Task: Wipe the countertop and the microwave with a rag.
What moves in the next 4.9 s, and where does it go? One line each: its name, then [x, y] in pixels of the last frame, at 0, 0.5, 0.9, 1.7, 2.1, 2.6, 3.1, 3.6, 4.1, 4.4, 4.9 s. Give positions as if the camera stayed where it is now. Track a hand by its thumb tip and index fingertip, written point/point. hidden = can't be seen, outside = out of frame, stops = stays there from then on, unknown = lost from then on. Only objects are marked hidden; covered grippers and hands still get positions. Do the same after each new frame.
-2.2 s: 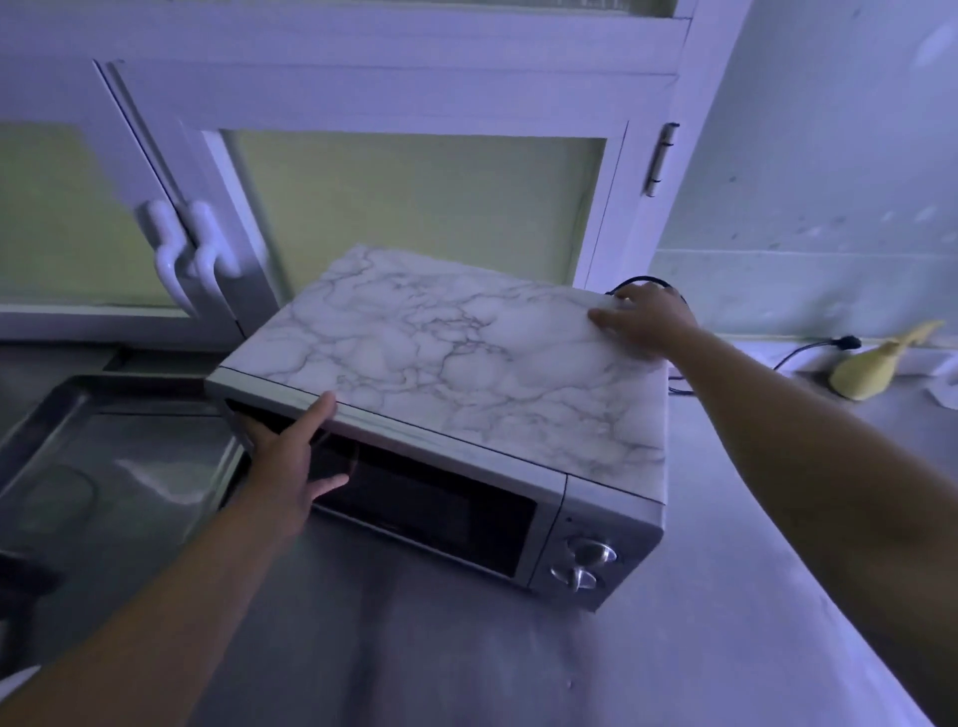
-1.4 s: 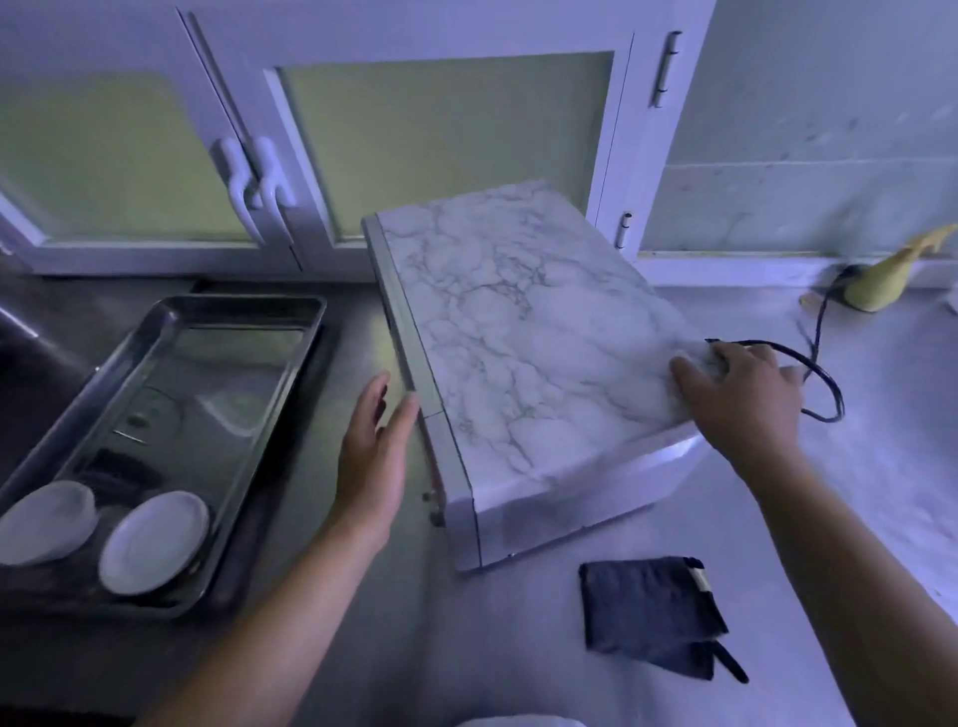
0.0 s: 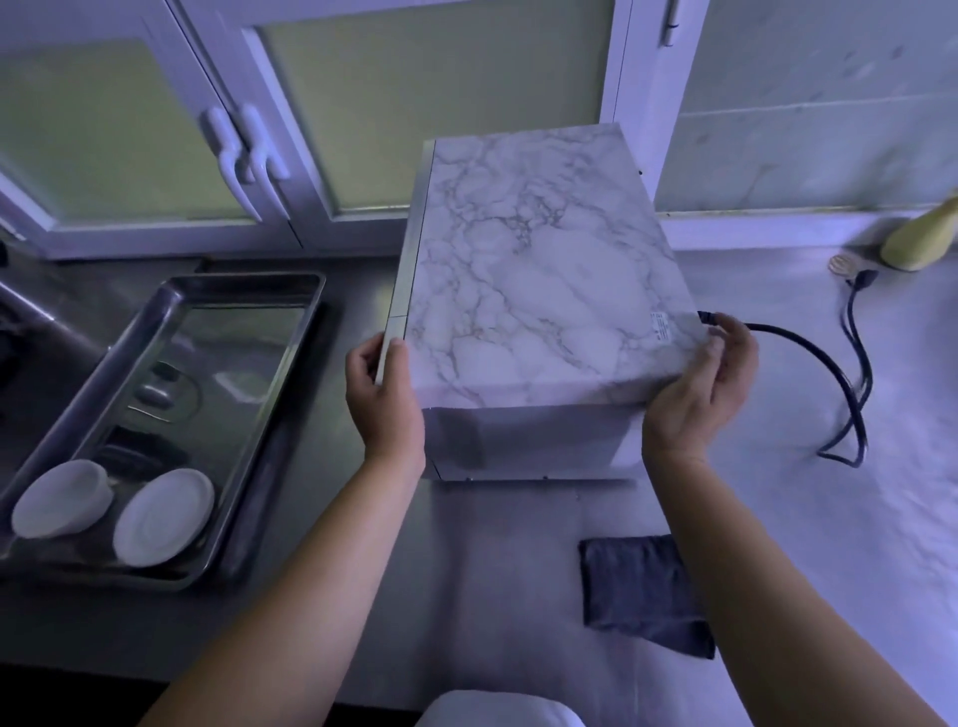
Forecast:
dark gray and yellow rag: [644, 591] [644, 600] [560, 615] [525, 294] [365, 311] [316, 521] [311, 226] [476, 302] [335, 370] [337, 479] [414, 607]
left hand: [396, 345]/[391, 337] [380, 408]/[348, 395] [514, 607]/[510, 529] [418, 454]/[433, 439] [357, 507]/[371, 495] [334, 461]/[345, 451] [321, 461]/[331, 450] [293, 497]/[301, 481] [310, 497]/[319, 481] [319, 492]/[330, 478] [317, 408]/[340, 394]
right hand: [715, 349]/[713, 325] [661, 601]/[686, 574] [603, 615]/[613, 575] [526, 346]/[599, 283] [421, 401]/[426, 313] [394, 580]/[358, 511] [611, 320]/[579, 223] [507, 313]/[552, 262] [406, 430]/[392, 342] [437, 513]/[402, 444] [533, 556]/[484, 510]

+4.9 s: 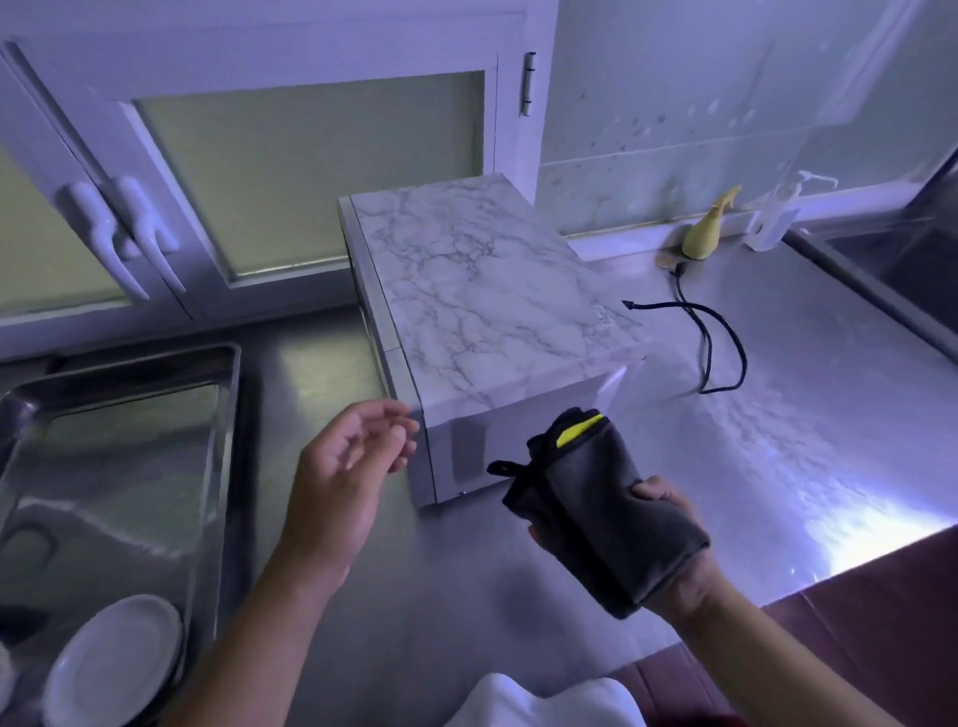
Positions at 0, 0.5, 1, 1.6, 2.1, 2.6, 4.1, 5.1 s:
dark gray and yellow rag: [602, 513] [605, 603] [613, 545] [630, 358] [633, 380] [608, 433] [628, 443] [582, 439]
left hand: [400, 429]/[412, 413] [561, 590]/[557, 557] [581, 439]/[594, 417] [548, 315]/[534, 287] [548, 314]/[537, 286] [551, 312]/[539, 287] [550, 313]/[537, 289] [517, 327]/[531, 306]
right hand: [611, 488]/[541, 482] [610, 590]/[583, 572] [629, 510]/[623, 501] [567, 342]/[634, 324] [589, 370]/[638, 360] [635, 405]/[611, 401] [660, 414]/[637, 407] [558, 422]/[600, 420]

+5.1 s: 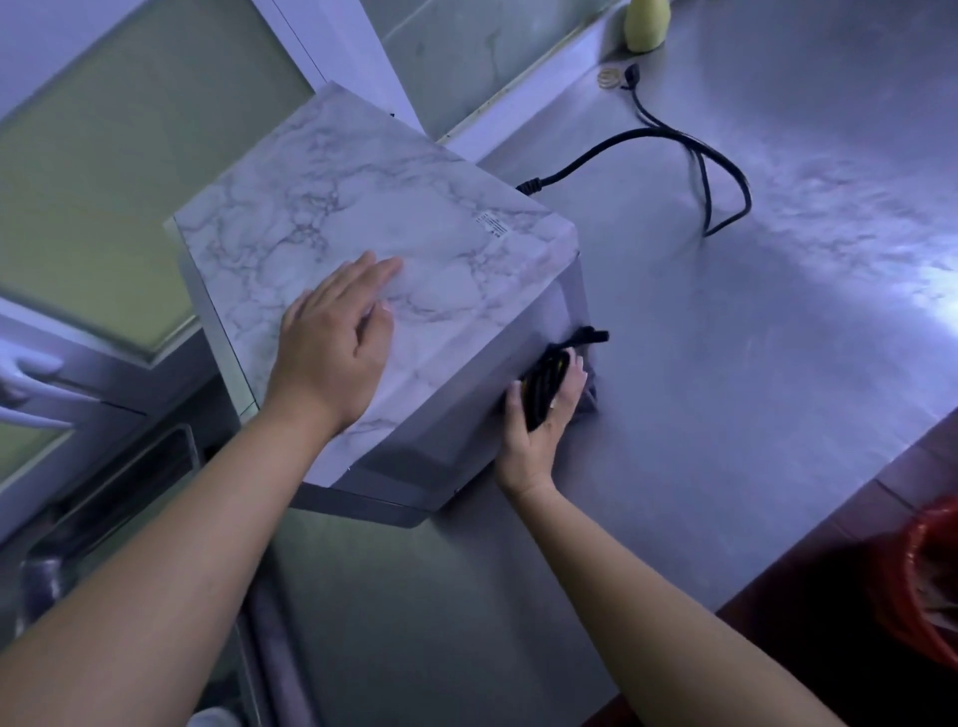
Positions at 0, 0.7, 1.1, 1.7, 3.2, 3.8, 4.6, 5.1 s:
dark gray and yellow rag: [554, 384] [537, 489] [473, 331] [481, 328] [457, 479] [575, 431] [462, 370] [486, 356]
right hand: [514, 379]/[568, 349] [557, 420]/[534, 434] [401, 375]/[449, 283] [445, 337]/[529, 267] [479, 418]/[453, 429] [644, 388]/[589, 359] [444, 382]/[506, 301] [470, 347]/[522, 303]

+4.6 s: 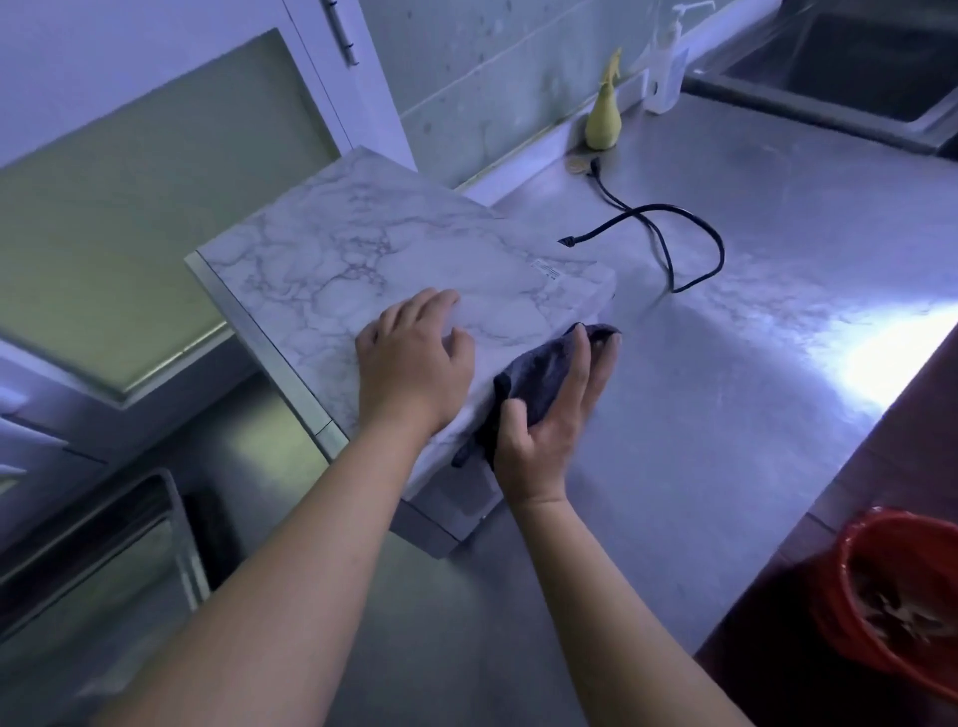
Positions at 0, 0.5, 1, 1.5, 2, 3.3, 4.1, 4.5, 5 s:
dark gray and yellow rag: [533, 388] [546, 378] [530, 466] [524, 503] [620, 608] [480, 441] [513, 476] [448, 534] [379, 538]
left hand: [451, 328]/[449, 291] [453, 329]/[450, 291] [450, 330]/[452, 294] [451, 327]/[454, 293] [451, 326]/[454, 300] [418, 357]/[410, 320] stops
right hand: [521, 397]/[569, 331] [536, 369]/[572, 334] [567, 422]/[584, 415] [558, 439]/[529, 438] [662, 567]/[656, 574] [494, 417]/[535, 371] [541, 446]/[566, 433] [497, 495]/[510, 485] [434, 477]/[481, 478]

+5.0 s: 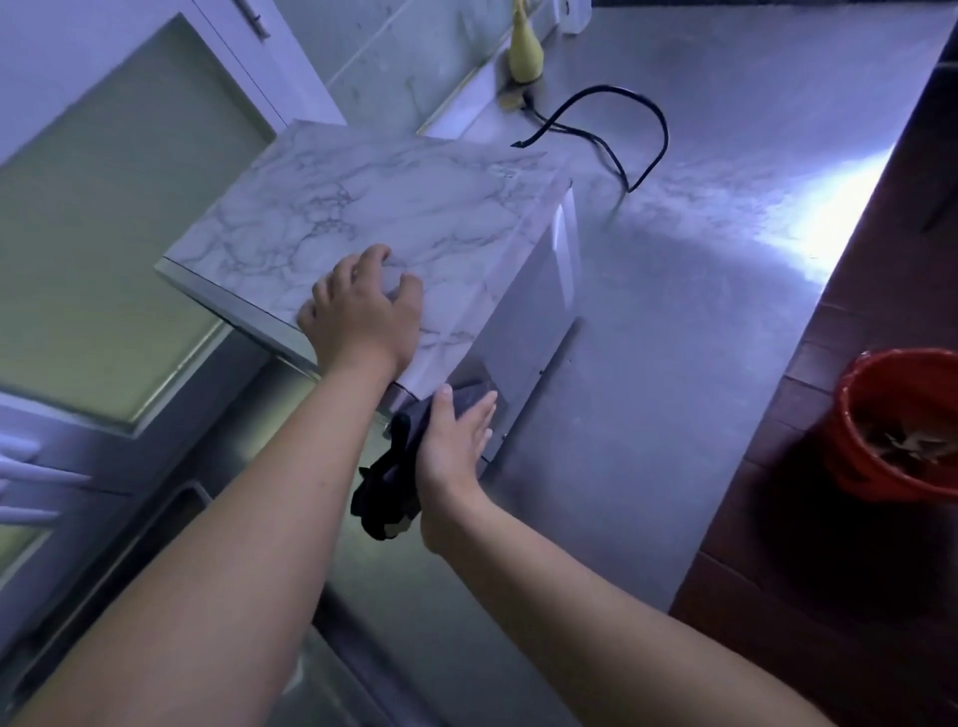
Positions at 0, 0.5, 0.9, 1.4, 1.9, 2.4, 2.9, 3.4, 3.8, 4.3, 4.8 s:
dark gray and yellow rag: [412, 457] [435, 421] [497, 561] [447, 371] [498, 443] [462, 319] [498, 456] [645, 486] [712, 404] [724, 277] [710, 284]
left hand: [401, 277]/[385, 252] [400, 278]/[386, 252] [401, 277]/[386, 253] [398, 277]/[385, 249] [398, 277]/[386, 251] [399, 276]/[384, 252] [399, 275]/[385, 254] [397, 276]/[381, 259] [487, 339]/[491, 320] [624, 380]/[639, 364] [637, 340]/[642, 326]
right hand: [448, 387]/[492, 386] [406, 446]/[439, 384] [502, 523]/[497, 472] [415, 389]/[450, 330] [523, 395]/[536, 379] [452, 334]/[463, 269] [521, 408]/[528, 391] [635, 474]/[619, 469] [719, 399]/[703, 396] [742, 261]/[704, 249] [693, 248]/[688, 253]

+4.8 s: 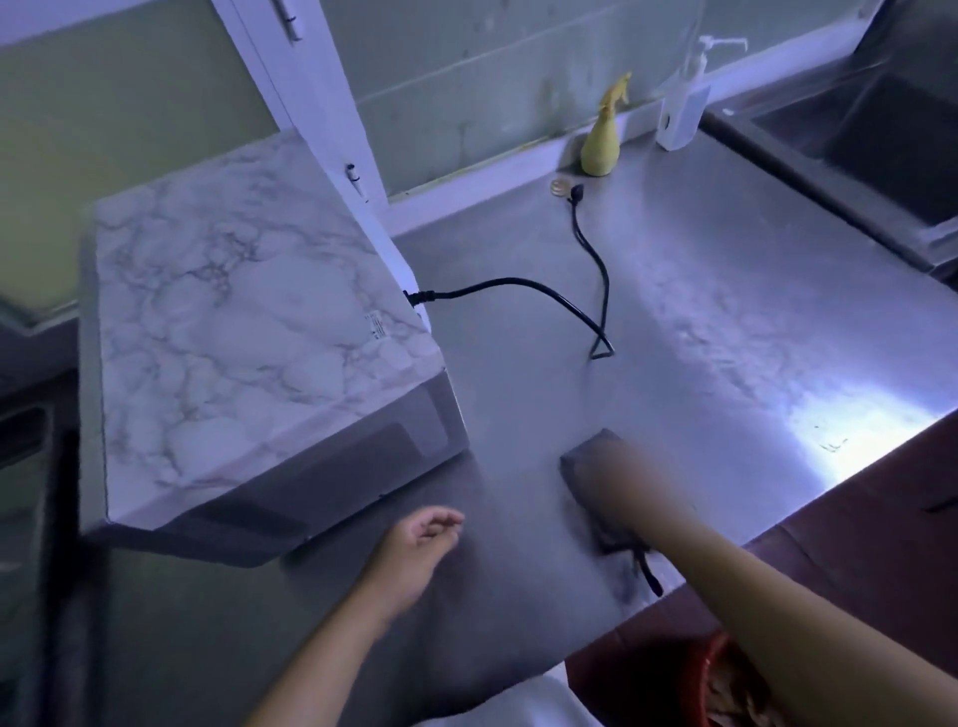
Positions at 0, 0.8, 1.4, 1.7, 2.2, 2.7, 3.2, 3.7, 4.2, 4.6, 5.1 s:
marble-patterned microwave: [262, 352] [278, 354] [298, 338] [321, 342] [341, 381] [347, 389] [350, 380] [354, 371] [335, 369] [287, 354] [272, 338]
left hand: [455, 536]/[465, 526] [146, 512]/[120, 534] [158, 453]/[146, 497] [145, 465]/[133, 495] [97, 473]/[86, 495] [80, 469]/[66, 475] [308, 538]/[179, 532] [296, 522]/[212, 540] [73, 581]/[61, 537] outside outside
right hand: [583, 464]/[585, 461] [420, 252]/[428, 228] [353, 311]/[395, 307] [366, 340]/[423, 329] [361, 436]/[433, 423] [381, 509]/[426, 479] [498, 240]/[526, 210] [495, 183]/[500, 175] [504, 233]/[523, 238] [472, 290]/[494, 298] [445, 284]/[455, 295]

